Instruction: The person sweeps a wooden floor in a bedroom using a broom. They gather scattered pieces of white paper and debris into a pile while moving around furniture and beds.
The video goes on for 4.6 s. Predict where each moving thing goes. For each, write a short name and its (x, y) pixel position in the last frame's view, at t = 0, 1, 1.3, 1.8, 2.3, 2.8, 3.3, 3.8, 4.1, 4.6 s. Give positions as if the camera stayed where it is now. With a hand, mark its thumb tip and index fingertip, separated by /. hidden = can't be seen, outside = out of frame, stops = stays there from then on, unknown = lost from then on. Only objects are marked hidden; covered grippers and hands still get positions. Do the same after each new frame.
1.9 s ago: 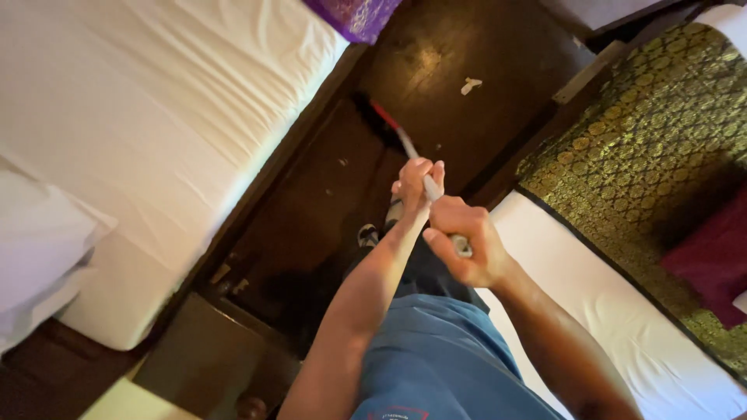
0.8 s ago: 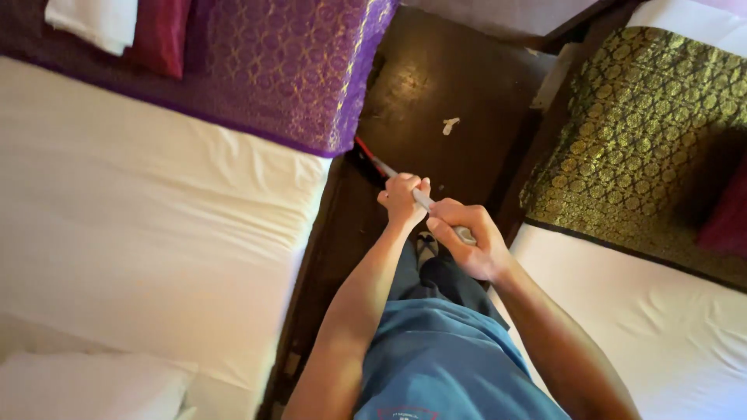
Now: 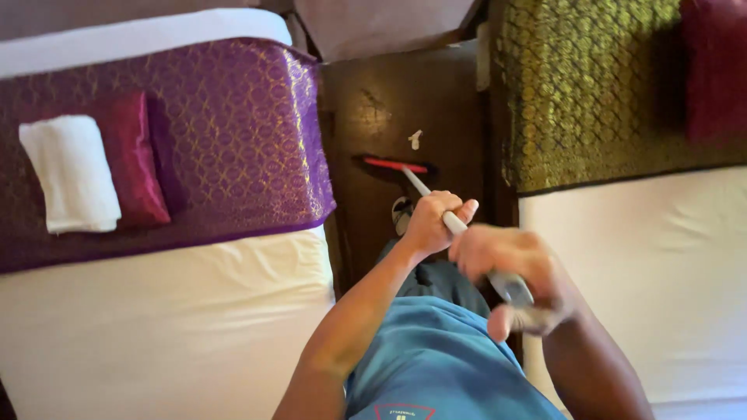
broom with red head and white handle: (424, 190) (469, 322) (456, 293) (454, 198) (447, 105) (446, 139) (412, 68) (364, 102) (375, 74) (354, 75)
small crumpled paper wad: (414, 139) (414, 139) (414, 139) (414, 139) (422, 93) (460, 12) outside outside outside (399, 45)
left hand: (473, 204)/(454, 224) (492, 358)/(468, 366) (473, 305)/(461, 315) (449, 205)/(439, 220) (460, 146)/(436, 170) (446, 126)/(414, 144) (441, 120)/(398, 136) (390, 89)/(355, 96) (397, 145)/(364, 151) (380, 109)/(338, 113)
right hand: (489, 338)/(474, 290) (436, 303)/(445, 313) (434, 287)/(437, 286) (414, 202)/(418, 206) (402, 136)/(401, 150) (396, 162)/(403, 174) (379, 107)/(388, 125) (342, 125)/(350, 133) (354, 117)/(363, 128) (332, 110)/(339, 124)

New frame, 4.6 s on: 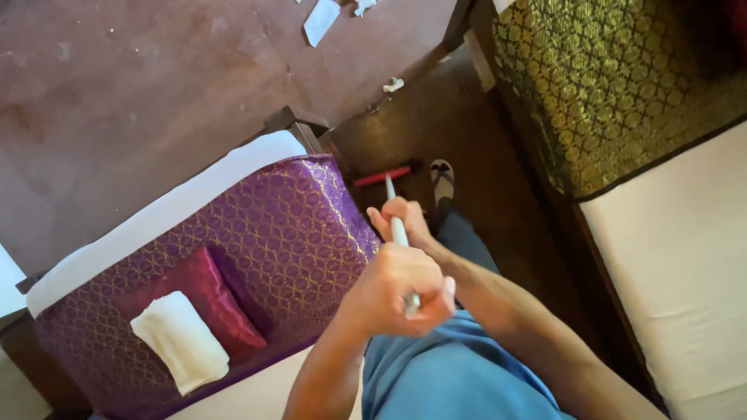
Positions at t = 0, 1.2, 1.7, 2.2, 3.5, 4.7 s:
broom with red head and white handle: (393, 205) (408, 95) (484, 68) (470, 91) (325, 20) outside
small crumpled paper wad: (393, 85) (393, 85) (393, 85) (393, 85) (368, 55) outside
left hand: (452, 287)/(417, 307) (479, 147)/(441, 176) (496, 72)/(460, 105) (475, 102)/(446, 116) (304, 1)/(277, 39) outside
right hand: (373, 216)/(385, 225) (383, 143)/(410, 153) (440, 142)/(469, 145) (443, 147)/(461, 144) (339, 73)/(350, 88) (323, 16)/(337, 26)

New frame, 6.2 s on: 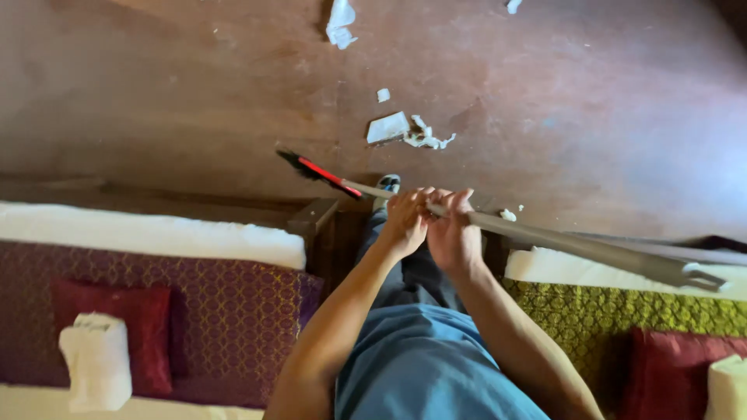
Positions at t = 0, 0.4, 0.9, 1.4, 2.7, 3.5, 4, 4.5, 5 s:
broom with red head and white handle: (426, 205) (364, 177) (367, 149) (436, 134) (515, 136) (509, 160) (522, 132) (441, 16) (298, 26)
small crumpled paper wad: (416, 136) (416, 136) (416, 136) hidden (498, 134) (513, 124) stops
flat rectangular white paper: (388, 127) (388, 127) (388, 127) (437, 118) (500, 110) (511, 106) stops
twisted strip of white tissue: (432, 139) (432, 139) (432, 139) (445, 141) (502, 143) (522, 138) stops
small square paper scrap: (383, 94) (383, 94) (383, 94) (420, 83) hidden hidden (512, 66) stops
left hand: (424, 216)/(431, 189) (364, 184)/(370, 176) (390, 171)/(391, 159) (449, 165)/(455, 145) (497, 172)/(497, 174) (503, 179)/(502, 182) (520, 164)/(512, 168) (481, 75)/(469, 91) (348, 65)/(307, 50)
right hand: (466, 187)/(443, 207) (461, 155)/(450, 175) (426, 150)/(425, 158) (438, 144)/(431, 164) (499, 180)/(514, 201) (583, 165)/(575, 185) (523, 169)/(537, 185) outside/(452, 30) outside/(347, 20)

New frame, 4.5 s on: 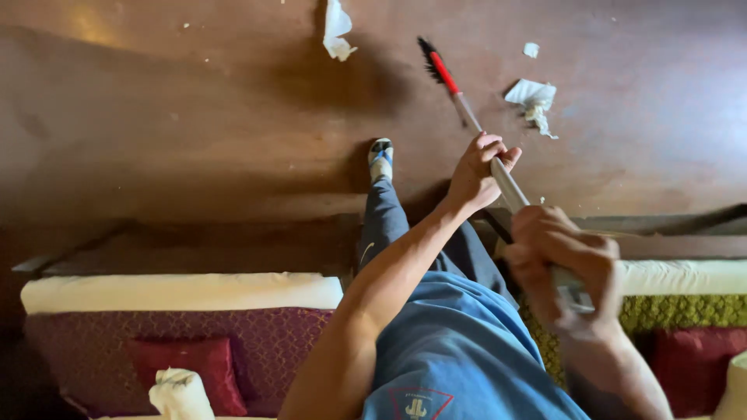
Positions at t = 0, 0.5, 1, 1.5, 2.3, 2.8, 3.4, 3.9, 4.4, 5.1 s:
broom with red head and white handle: (482, 140) (318, 108) (386, 89) (403, 66) (512, 41) outside outside outside outside outside
long crumpled white tissue: (336, 20) (336, 20) outside outside outside outside outside stops
small crumpled white tissue: (340, 49) (340, 49) (379, 48) (486, 32) (486, 32) outside (531, 10) stops
left hand: (517, 151)/(504, 164) (365, 111)/(320, 101) (429, 102)/(411, 90) (440, 94)/(448, 70) (507, 75)/(515, 61) (569, 25)/(579, 12) outside outside outside outside
right hand: (512, 245)/(523, 268) (389, 110)/(384, 149) (400, 103)/(400, 139) (467, 93)/(463, 152) (589, 34)/(566, 71) outside/(682, 11) outside outside outside unknown

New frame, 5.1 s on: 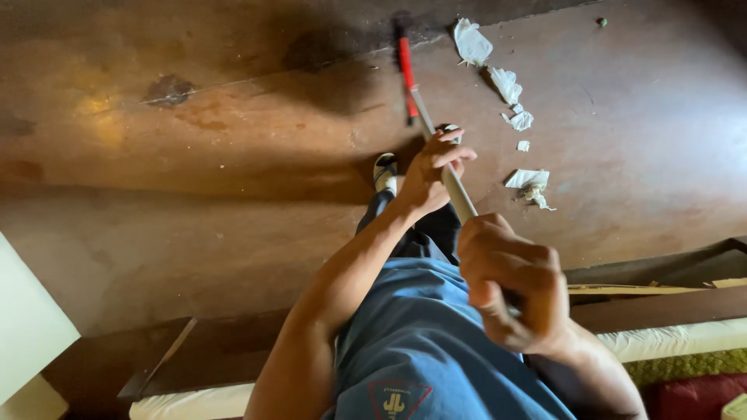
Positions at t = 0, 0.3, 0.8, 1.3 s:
broom with red head and white handle: (434, 140) (408, 139) (505, 116) (583, 99)
wide white napkin: (472, 42) (492, 36) stops
left hand: (456, 162)/(469, 160) (422, 146)/(431, 142) (495, 131)/(505, 132) (540, 132)/(540, 152)
right hand: (480, 289)/(476, 299) (517, 161)/(507, 207) (588, 162)/(580, 197) outside/(716, 251)

